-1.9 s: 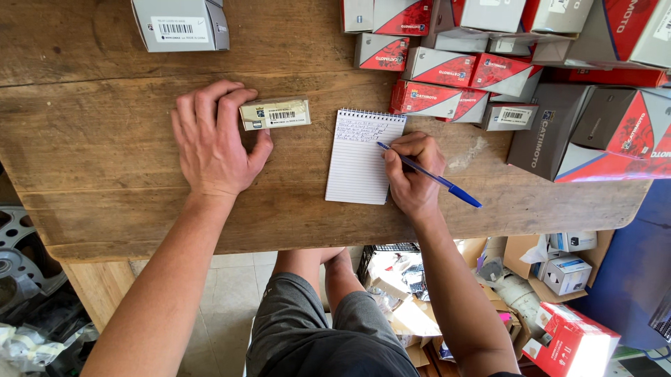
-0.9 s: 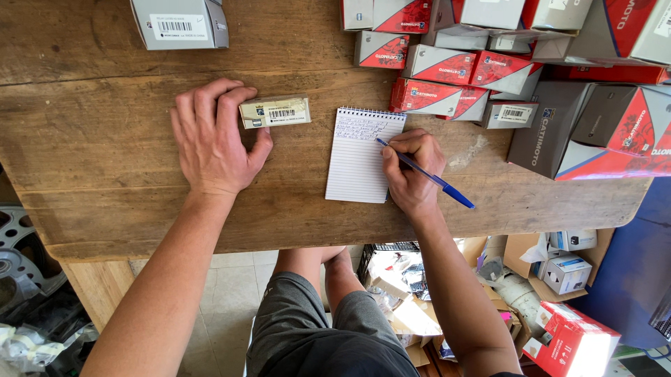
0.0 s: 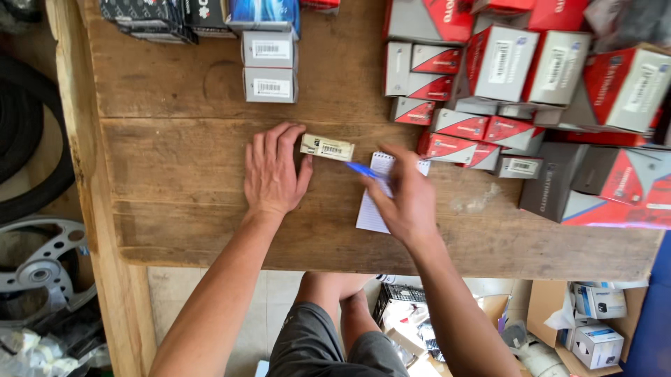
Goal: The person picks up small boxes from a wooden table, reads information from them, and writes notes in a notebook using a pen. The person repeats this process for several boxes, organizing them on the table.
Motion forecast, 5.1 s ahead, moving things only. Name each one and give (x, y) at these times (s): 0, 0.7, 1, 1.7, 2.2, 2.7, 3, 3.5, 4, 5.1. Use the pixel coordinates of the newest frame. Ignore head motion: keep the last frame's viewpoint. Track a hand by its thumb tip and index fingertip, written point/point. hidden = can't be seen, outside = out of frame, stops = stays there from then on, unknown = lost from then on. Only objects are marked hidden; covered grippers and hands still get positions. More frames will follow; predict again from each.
blue ballpoint pen: (367, 172) (343, 18) (340, 5) (448, 191) (451, 185) stops
small cream and red box with barcode: (327, 149) (332, 40) (324, 32) (327, 39) stops
left hand: (308, 158)/(302, 127) (310, 158)/(299, 132) (310, 158)/(299, 132) (312, 161)/(306, 137) (313, 162)/(306, 138) (313, 162)/(306, 139) (313, 161)/(308, 139) (313, 160)/(308, 139) (313, 161)/(308, 140) (524, 31)/outside
right hand: (365, 180)/(384, 148) (348, 61)/(360, 39) (341, 54)/(360, 6) (456, 195)/(469, 194) (466, 182)/(474, 199) (467, 182)/(475, 200) (469, 181)/(475, 198) stops

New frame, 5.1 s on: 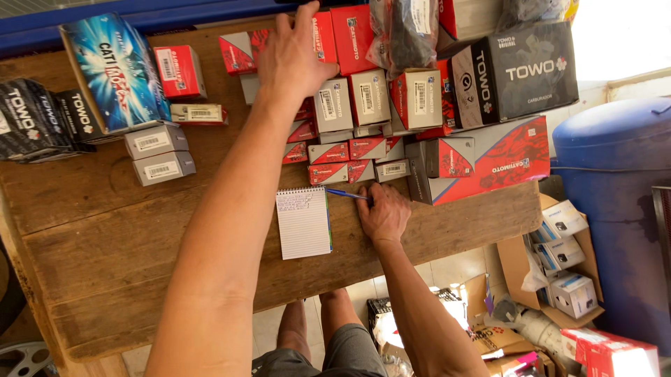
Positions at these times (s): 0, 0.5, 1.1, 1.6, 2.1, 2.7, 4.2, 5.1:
blue ballpoint pen: (349, 195) (350, 196) (349, 195) (354, 194) (356, 194) (357, 195) (330, 238) (328, 238)
small red Catimoto box: (320, 39) (315, 28) (252, 195) (237, 210) stops
left hand: (338, 73)/(313, 4) (321, 49)/outside (249, 214)/(238, 168) (241, 224)/(209, 192) (231, 231)/(217, 198) (228, 230)/(218, 200) (244, 222)/(214, 188) (244, 223)/(214, 189)
right hand: (364, 189)/(373, 200) (364, 190)/(374, 201) (361, 189)/(371, 201) (361, 188)/(373, 200) (364, 186)/(375, 199) (363, 187)/(374, 200) (313, 219)/(317, 219) (310, 212)/(317, 215)

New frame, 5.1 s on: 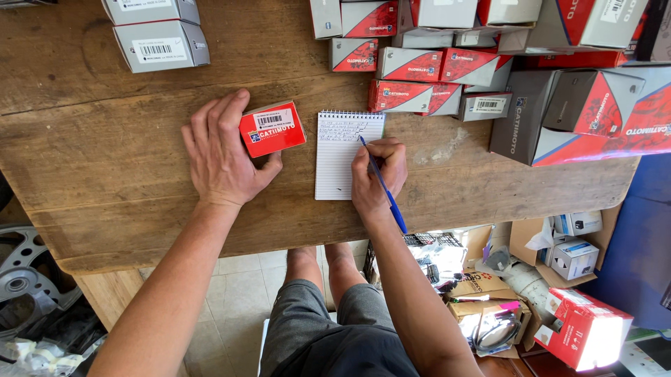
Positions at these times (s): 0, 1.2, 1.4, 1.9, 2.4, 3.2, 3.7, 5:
blue ballpoint pen: (383, 184) (381, 183) (379, 183) (379, 183) (378, 183) (424, 180) (427, 171) (423, 167)
small red Catimoto box: (273, 129) (273, 128) (273, 129) (272, 129) (271, 128) (276, 131) (274, 124) (273, 104)
left hand: (278, 147)/(245, 94) (277, 145)/(247, 98) (278, 144)/(248, 98) (276, 144)/(247, 97) (275, 146)/(244, 98) (270, 154)/(242, 101) (269, 147)/(234, 93) (260, 132)/(229, 86)
right hand: (365, 146)/(372, 152) (365, 146)/(370, 152) (364, 146)/(369, 152) (364, 146)/(370, 151) (360, 146)/(369, 149) (419, 154)/(429, 146) (420, 154)/(438, 136) (419, 154)/(432, 132)

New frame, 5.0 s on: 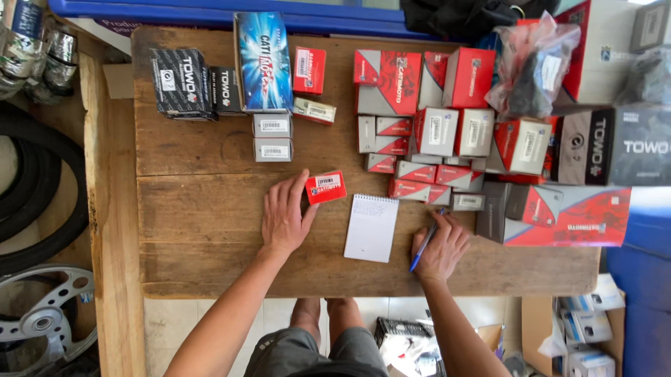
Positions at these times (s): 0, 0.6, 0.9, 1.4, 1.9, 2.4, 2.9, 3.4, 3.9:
small cream and red box with barcode: (313, 110) (313, 110) (313, 110) (313, 110) (313, 110) (313, 110) (321, 118) (258, 162) (225, 154)
left hand: (316, 202)/(305, 173) (315, 146)/(316, 132) (298, 69)/(313, 47) (314, 103)/(302, 48) (324, 89)/(325, 32) (328, 203)/(324, 196) (307, 122)/(314, 111) (258, 172)/(252, 146) (223, 170)/(216, 145)

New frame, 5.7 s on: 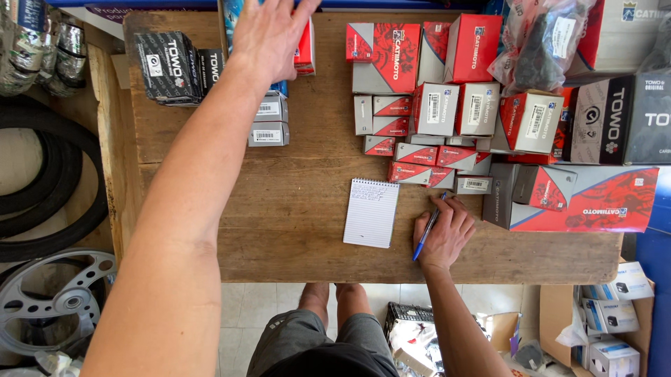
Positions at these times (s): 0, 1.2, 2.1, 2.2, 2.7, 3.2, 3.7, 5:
left hand: (289, 75)/outside (335, 204)/(337, 180) (335, 204)/(338, 181) (336, 204)/(338, 181) (335, 206)/(338, 183) (336, 202)/(337, 182) (337, 201)/(336, 182) (335, 193)/(338, 184)

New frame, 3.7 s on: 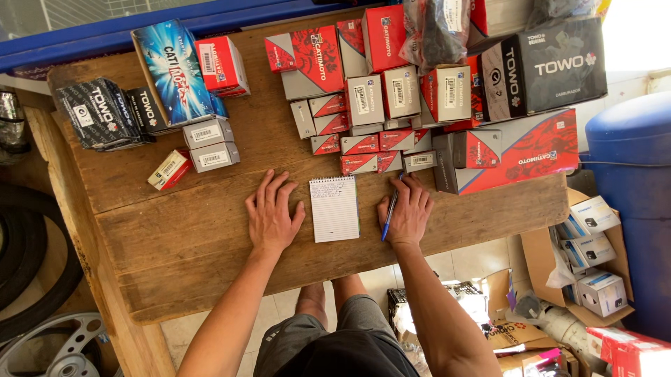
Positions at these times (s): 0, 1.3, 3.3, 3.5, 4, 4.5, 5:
small grey and red box with barcode: hidden hidden hidden (320, 142) (270, 203) stops

